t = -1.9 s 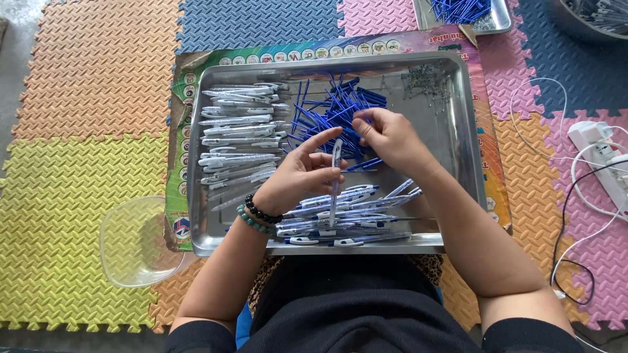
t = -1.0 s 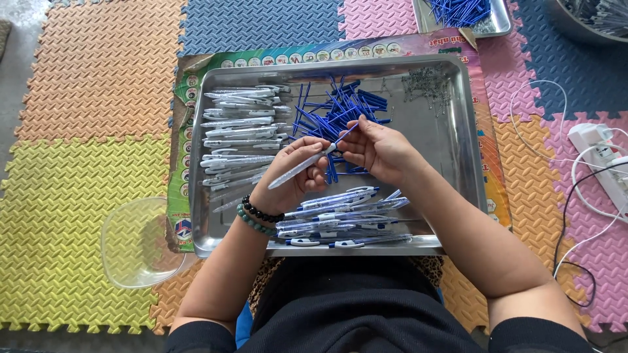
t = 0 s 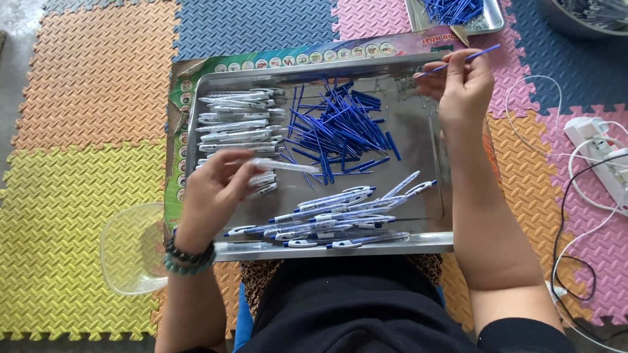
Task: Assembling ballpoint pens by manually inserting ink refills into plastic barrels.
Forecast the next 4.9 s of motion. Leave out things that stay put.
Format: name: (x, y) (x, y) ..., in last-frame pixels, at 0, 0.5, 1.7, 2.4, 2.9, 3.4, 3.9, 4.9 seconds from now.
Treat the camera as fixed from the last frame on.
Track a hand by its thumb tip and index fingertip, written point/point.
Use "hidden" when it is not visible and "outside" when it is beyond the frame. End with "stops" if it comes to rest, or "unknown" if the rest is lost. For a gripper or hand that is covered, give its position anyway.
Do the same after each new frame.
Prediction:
clear pen with white clip: (280, 166) (256, 190) (236, 200) stops
clear pen with white clip: (336, 197) (336, 197) (340, 194) (352, 168) (324, 144) (326, 147) (326, 147) (339, 172)
blue ink refill: (459, 60) (458, 58) (407, 75) (415, 69) (367, 124) (365, 139) (365, 139) (393, 101)
left hand: (251, 169)/(253, 156) (231, 195)/(231, 202) (332, 194)/(335, 197) (345, 174)/(346, 172) (322, 146)/(321, 123) (325, 148)/(321, 122) (324, 148)/(319, 122) (338, 170)/(342, 147)
right hand: (455, 53)/(450, 56) (452, 52)/(443, 56) (380, 94)/(383, 83) (398, 80)/(383, 94) (333, 137)/(338, 133) (330, 142)/(333, 137) (328, 141)/(333, 138) (362, 101)/(359, 107)

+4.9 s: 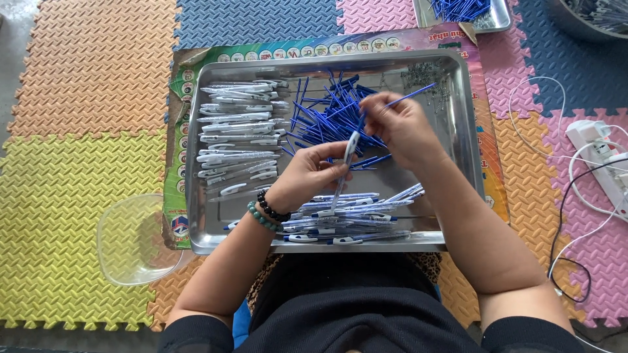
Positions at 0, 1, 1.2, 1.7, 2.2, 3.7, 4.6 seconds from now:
clear pen with white clip: (344, 169) (322, 155) (310, 158) (302, 157) (288, 161) (253, 185) hidden
clear pen with white clip: hidden hidden hidden hidden (402, 200) (419, 188) (356, 177)
blue ink refill: hidden hidden (348, 131) (355, 122) (408, 90) (393, 83) (463, 56)
left hand: (345, 167)/(349, 144) (322, 143)/(333, 134) (317, 141)/(331, 134) (312, 139)/(325, 131) (290, 133)/(300, 125) (414, 198)/(408, 183) (365, 166)/(367, 154)
right hand: (371, 98)/(368, 104) (346, 131)/(337, 139) (360, 115)/(347, 122) (374, 103)/(358, 109) (399, 88)/(388, 95) (402, 104)/(403, 99) (422, 74)/(432, 60)

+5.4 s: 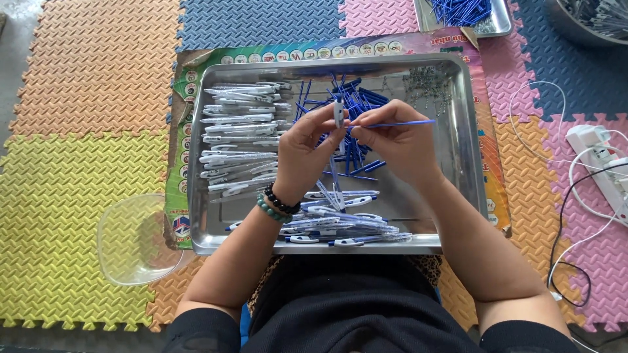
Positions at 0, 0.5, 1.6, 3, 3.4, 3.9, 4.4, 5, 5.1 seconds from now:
clear pen with white clip: (339, 132) (346, 140) (349, 150) (336, 177) (336, 172) (290, 160) (252, 150) (247, 149) (247, 149)
blue ink refill: hidden hidden hidden hidden (362, 116) (404, 87) (444, 74) (448, 71) (448, 70)
left hand: (343, 132)/(338, 102) (346, 143)/(340, 111) (350, 150)/(349, 124) (339, 169)/(346, 133) (336, 160)/(341, 136) (291, 132)/(293, 131) (243, 139)/(237, 138) (320, 164)/(309, 161) (330, 167)/(316, 167)
right hand: (353, 132)/(362, 125) (350, 134)/(362, 131) (364, 110)/(362, 108) (361, 122)/(363, 105) (360, 118)/(354, 125) (396, 87)/(392, 95) (434, 79)/(435, 83) (438, 77)/(436, 75) (437, 77)/(433, 75)

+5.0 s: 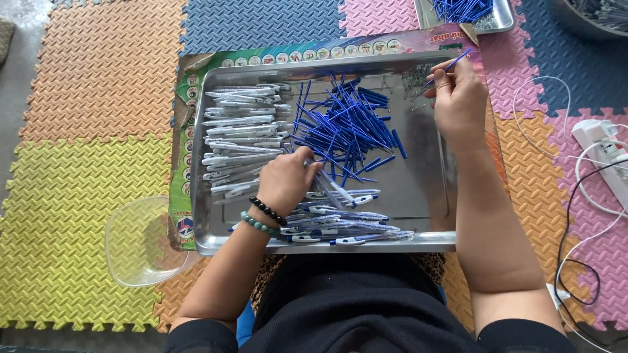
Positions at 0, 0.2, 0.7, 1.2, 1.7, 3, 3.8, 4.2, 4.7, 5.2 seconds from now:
clear pen with white clip: (326, 180) (333, 183) (344, 165) (335, 155) (335, 155) (345, 169) (339, 175) (330, 161) (325, 173) (295, 144)
blue ink refill: (447, 68) (448, 67) (413, 86) (375, 117) (375, 126) hidden hidden hidden hidden hidden
blue ink refill: hidden hidden hidden hidden hidden hidden hidden hidden (348, 146) (404, 93)
left hand: (319, 162)/(308, 160) (329, 165)/(315, 165) (342, 154)/(325, 108) (329, 143)/(336, 125) (332, 146)/(334, 123) (345, 160)/(348, 137) (341, 162)/(346, 136) (329, 149)/(338, 141) (327, 155)/(337, 148) (273, 123)/(270, 116)
right hand: (437, 74)/(435, 72) (436, 74)/(432, 72) (383, 101)/(392, 94) (347, 139)/(353, 130) (343, 142)/(350, 134) (356, 123)/(357, 133) (368, 108)/(370, 100) (352, 126)/(338, 138) (354, 136)/(344, 128) (386, 102)/(385, 93)

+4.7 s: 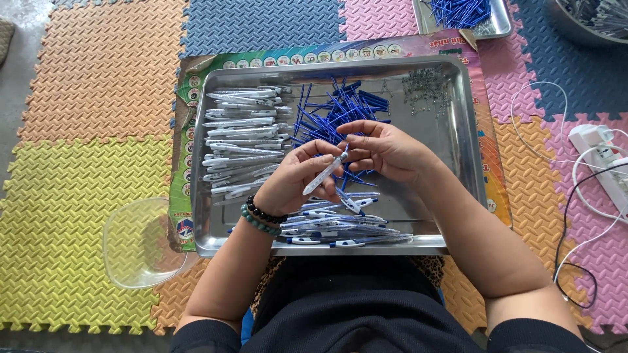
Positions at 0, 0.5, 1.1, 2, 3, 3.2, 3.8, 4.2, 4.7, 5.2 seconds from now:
clear pen with white clip: (325, 173) (293, 143) hidden hidden hidden hidden hidden hidden hidden hidden
clear pen with white clip: (342, 196) (342, 196) (342, 196) (330, 156) (319, 157) (330, 160) (332, 155) stops
blue ink refill: (347, 146) (404, 94) (465, 63) (386, 91) hidden hidden (372, 133) (370, 147) (369, 147) (386, 140)
left hand: (327, 155)/(336, 149) (273, 124)/(270, 116) (267, 132)/(259, 117) (329, 146)/(331, 134) (323, 142)/(325, 135) (326, 145)/(334, 134) (332, 154)/(332, 125) (333, 154)/(330, 125) (332, 154)/(327, 124) (335, 155)/(333, 127)
right hand: (354, 136)/(343, 128) (386, 103)/(385, 94) (452, 78)/(442, 54) (384, 98)/(383, 100) (349, 127)/(348, 129) (359, 118)/(357, 124) (339, 144)/(349, 138) (341, 150)/(350, 146) (336, 148)/(347, 146) (350, 133)/(361, 135)

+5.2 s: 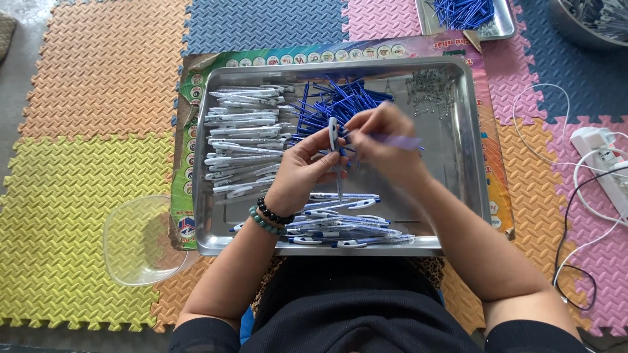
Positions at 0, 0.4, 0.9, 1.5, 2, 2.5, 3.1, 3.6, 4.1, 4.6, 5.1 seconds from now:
clear pen with white clip: (337, 157) (345, 174) (343, 181) (321, 164) (308, 163) (312, 154) (247, 130) hidden hidden hidden hidden
clear pen with white clip: hidden hidden hidden (342, 197) (342, 197) (342, 197) (342, 197) (342, 197) (343, 197) (323, 149) (334, 165)
blue ink refill: (388, 140) (392, 125) (405, 114) hidden hidden hidden hidden hidden hidden hidden hidden
blue ink refill: hidden hidden hidden hidden (358, 126) (357, 133) (433, 78) (409, 87) (405, 95) (394, 104) (369, 127)
left hand: (336, 155)/(334, 127) (346, 170)/(350, 145) (345, 176)/(347, 134) (323, 148)/(334, 143) (317, 144)/(329, 140) (321, 141)/(331, 143) (237, 128)/(220, 126) (346, 200)/(346, 191) (312, 205)/(312, 196) (324, 146)/(327, 136) (335, 165)/(331, 125)
right hand: (351, 133)/(362, 135) (352, 127)/(356, 134) (367, 116)/(373, 124) (348, 126)/(339, 143) (362, 123)/(349, 127) (361, 125)/(356, 133) (429, 75)/(421, 83) (406, 84)/(396, 98) (378, 109)/(378, 102) (365, 120)/(367, 120) (343, 146)/(345, 140)

